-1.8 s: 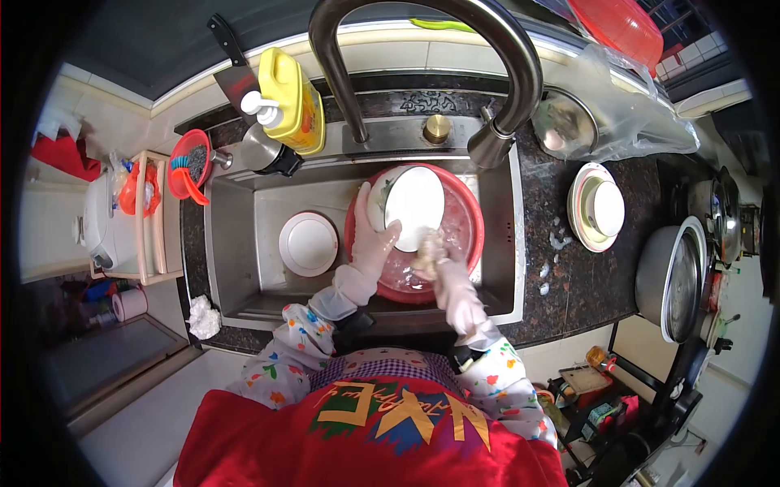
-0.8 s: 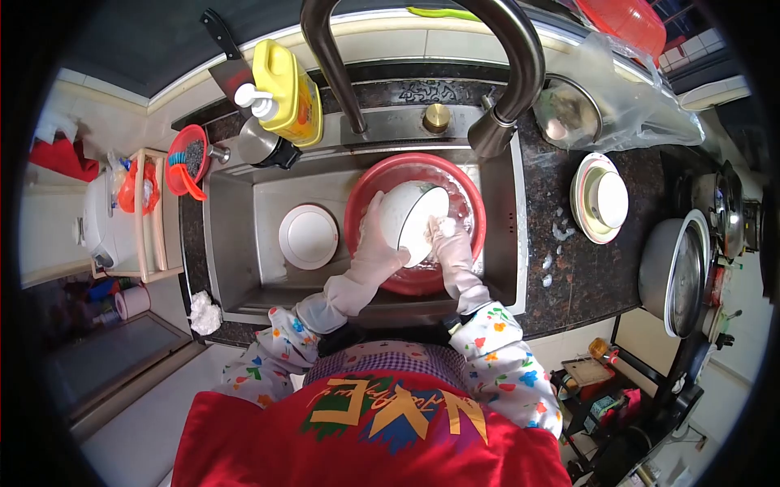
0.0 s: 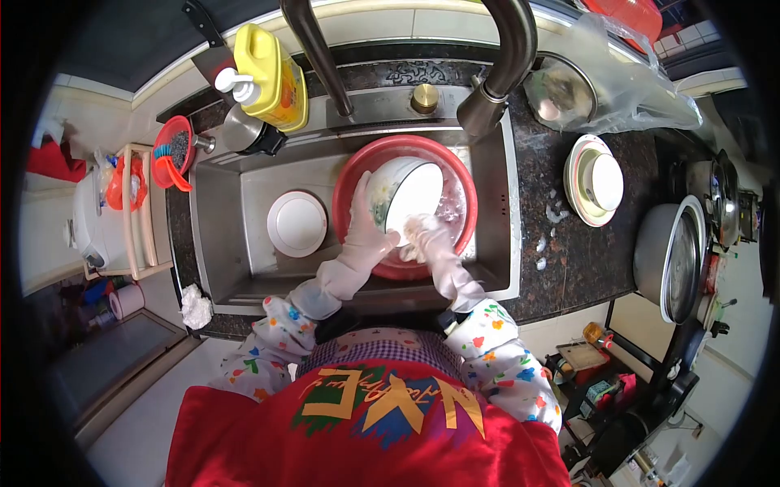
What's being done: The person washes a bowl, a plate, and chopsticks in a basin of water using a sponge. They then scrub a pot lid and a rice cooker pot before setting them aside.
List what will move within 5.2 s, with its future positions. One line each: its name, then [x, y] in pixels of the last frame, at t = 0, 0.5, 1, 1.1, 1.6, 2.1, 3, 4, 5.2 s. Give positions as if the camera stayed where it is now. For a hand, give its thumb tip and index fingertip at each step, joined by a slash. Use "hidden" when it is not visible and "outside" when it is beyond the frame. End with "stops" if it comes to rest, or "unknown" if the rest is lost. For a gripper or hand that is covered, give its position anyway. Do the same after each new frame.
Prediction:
white bowl with green leaf pattern: [405, 200] [408, 212] [405, 215] [404, 216] [405, 214] [401, 224] [404, 239] [407, 228] [400, 210]
beige dish sponge: [414, 237] [422, 239] [420, 238] [423, 227] [425, 225] [425, 222] [398, 193] [401, 204] [447, 249]
left hand: [400, 230]/[369, 175] [396, 238]/[372, 181] [389, 240]/[369, 182] [384, 245]/[371, 183] [391, 245]/[371, 184] [389, 251]/[370, 193] [397, 231]/[394, 210] [385, 215]/[384, 200] [394, 211]/[395, 184]
right hand: [406, 222]/[403, 230] [412, 224]/[412, 233] [411, 226]/[410, 235] [420, 213]/[417, 225] [420, 211]/[419, 221] [419, 216]/[422, 214] [396, 211]/[390, 195] [398, 210]/[397, 206] [451, 239]/[449, 232]

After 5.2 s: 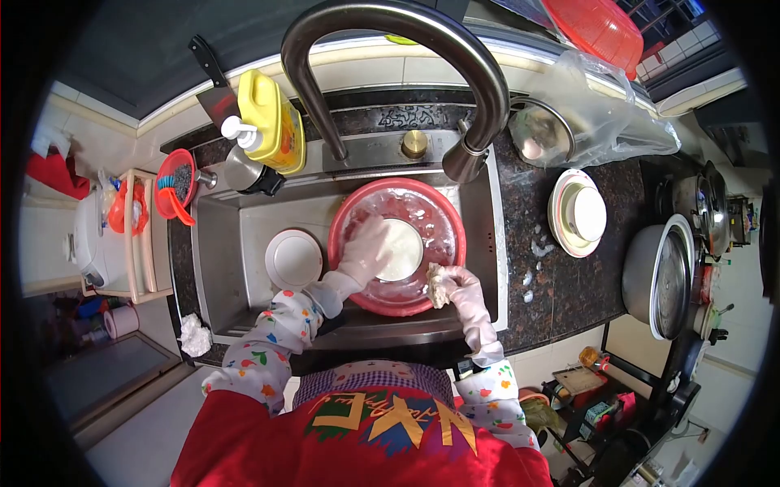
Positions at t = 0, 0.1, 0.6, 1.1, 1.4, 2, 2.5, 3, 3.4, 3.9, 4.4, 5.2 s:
white bowl with green leaf pattern: [392, 250] [391, 250] [389, 246] [383, 247] [377, 248] [385, 245] [480, 256] [556, 292] [564, 290] stops
beige dish sponge: [436, 286] [436, 288] [438, 290] [440, 291] [457, 283] [445, 287] [422, 309] [427, 302] [431, 297] [436, 290] [434, 281] [422, 282]
left hand: [387, 251]/[387, 225] [394, 274]/[393, 253] [384, 281]/[384, 272] [375, 278]/[378, 276] [378, 280]/[378, 275] [363, 248]/[373, 244] [482, 301]/[484, 294] [540, 328]/[535, 326] [543, 328]/[541, 326] [410, 232]/[420, 223] [387, 241]/[386, 239] [394, 278]/[392, 284]
right hand: [440, 276]/[439, 271] [436, 281]/[435, 275] [437, 283]/[435, 279] [442, 288]/[438, 281] [474, 275]/[457, 261] [466, 284]/[448, 265] [433, 298]/[421, 289] [445, 316]/[440, 306] [450, 313]/[446, 304] [435, 285]/[433, 274] [433, 275]/[433, 263] [423, 263]/[416, 265]

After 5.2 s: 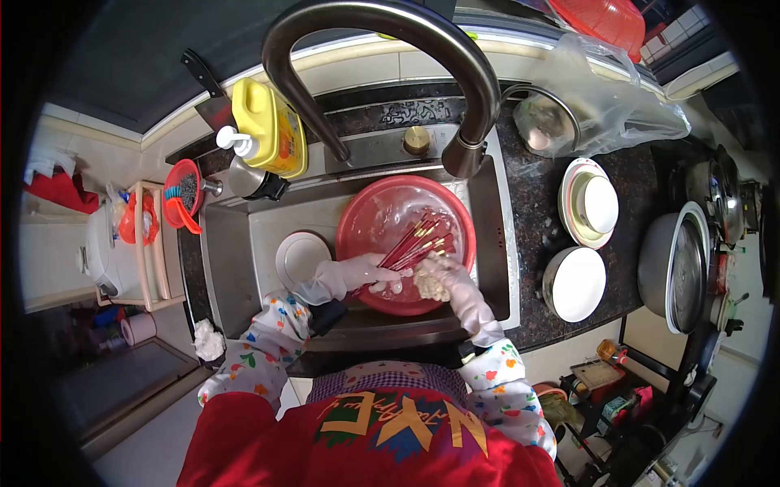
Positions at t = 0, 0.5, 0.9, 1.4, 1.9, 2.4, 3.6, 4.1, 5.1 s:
beige dish sponge: [430, 281] [422, 278] [399, 269] [405, 270] [411, 271] [405, 259] [439, 253] [425, 248] [408, 278]
bunch of red chopsticks: [405, 250] [409, 257] [406, 254] [393, 281] [396, 259] [412, 254] [393, 268] [403, 272] [386, 271]
left hand: [400, 278]/[399, 284] [403, 294]/[405, 296] [396, 278]/[399, 260] [393, 292]/[393, 306] [398, 292]/[398, 295] [403, 280]/[392, 284] [379, 295]/[378, 305] [404, 289]/[399, 304] [379, 270]/[393, 281]
right hand: [430, 262]/[424, 264] [406, 264]/[404, 247] [395, 265]/[398, 263] [389, 287]/[394, 277] [416, 249]/[415, 249] [401, 241]/[404, 243] [444, 214]/[429, 235] [431, 227]/[423, 233] [409, 266]/[405, 259]

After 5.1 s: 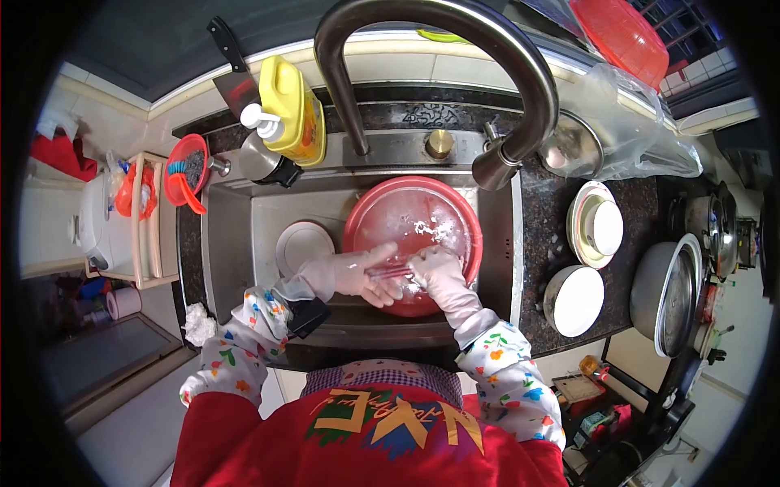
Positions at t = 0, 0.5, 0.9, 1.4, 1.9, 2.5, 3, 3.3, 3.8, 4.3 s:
beige dish sponge: [416, 280] [466, 247] [421, 259] [417, 252] [440, 261] [461, 270] [427, 252] [460, 244] [423, 280] [432, 249]
bunch of red chopsticks: [396, 272] [408, 264] [424, 256] [421, 238] [407, 264] [415, 254] [413, 263] [415, 242] [414, 263] [405, 269]
left hand: [391, 270]/[403, 282] [399, 288]/[397, 303] [413, 282]/[397, 281] [423, 269]/[419, 286] [398, 275]/[395, 265] [400, 263]/[390, 255] [400, 280]/[399, 316] [387, 258]/[383, 257] [404, 293]/[407, 303] [390, 292]/[379, 291]
right hand: [418, 268]/[415, 261] [462, 247]/[455, 247] [421, 240]/[417, 247] [415, 254]/[406, 257] [423, 270]/[419, 265] [462, 253]/[457, 255] [426, 248]/[428, 235] [456, 232]/[462, 232] [424, 251]/[422, 263] [446, 220]/[432, 241]

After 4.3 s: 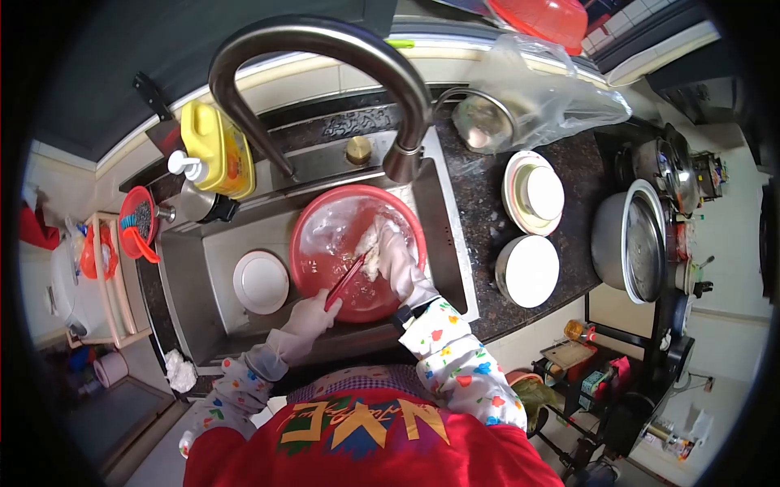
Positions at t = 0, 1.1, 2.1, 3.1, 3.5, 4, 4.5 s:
beige dish sponge: [369, 252] hidden [401, 295] [372, 294] [381, 299] [382, 296] [370, 287]
bunch of red chopsticks: [349, 276] [549, 231] [542, 247] stops
small white plate: [261, 281] [261, 281] [261, 281] [261, 269] [277, 254] [342, 244] [356, 258]
left hand: [340, 301]/[331, 303] [540, 262]/[531, 264] [285, 269]/[287, 265] [243, 282]/[244, 280] [254, 271]/[254, 260] [314, 250]/[312, 242] [325, 243]/[330, 244]
right hand: [377, 221]/[368, 245] [391, 278]/[387, 287] [401, 265]/[393, 274] [365, 271]/[363, 282] [367, 275]/[367, 286] [369, 283]/[371, 290] [361, 306]/[353, 287]

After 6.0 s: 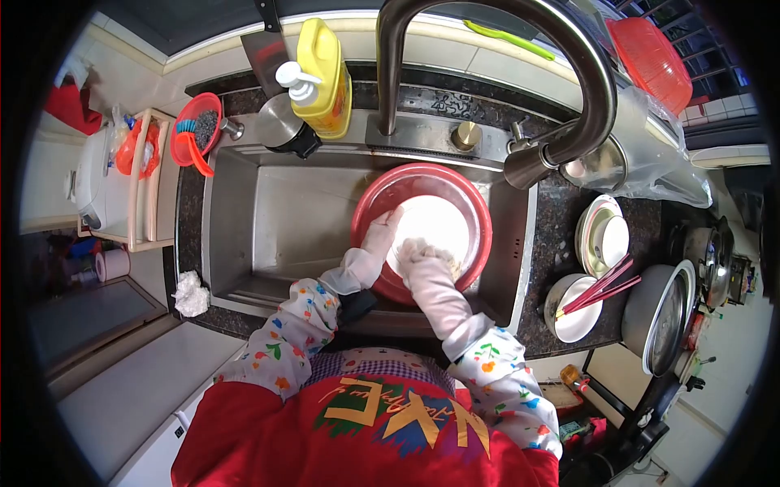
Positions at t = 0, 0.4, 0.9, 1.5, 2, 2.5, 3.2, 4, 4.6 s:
beige dish sponge: [424, 256] [427, 267] [442, 266] [446, 267] [434, 248] [439, 239] [428, 249] [460, 281] [454, 279]
small white plate: [428, 236] [425, 233] [426, 237] [425, 241] [435, 245] [434, 246] [432, 242] [422, 219] [428, 235]
left hand: [399, 211]/[404, 215] [395, 207]/[402, 210] [399, 207]/[402, 211] [400, 212]/[402, 216] [405, 211]/[414, 218] [408, 217]/[413, 219] [400, 216]/[404, 216] [401, 210]/[398, 197] [394, 232]/[397, 229]
right hand: [399, 249]/[414, 241] [407, 274]/[419, 257] [420, 254]/[436, 255] [424, 265]/[430, 249] [405, 240]/[412, 228] [414, 238]/[424, 223] [407, 253]/[409, 236] [461, 277]/[459, 262] [458, 272]/[452, 259]

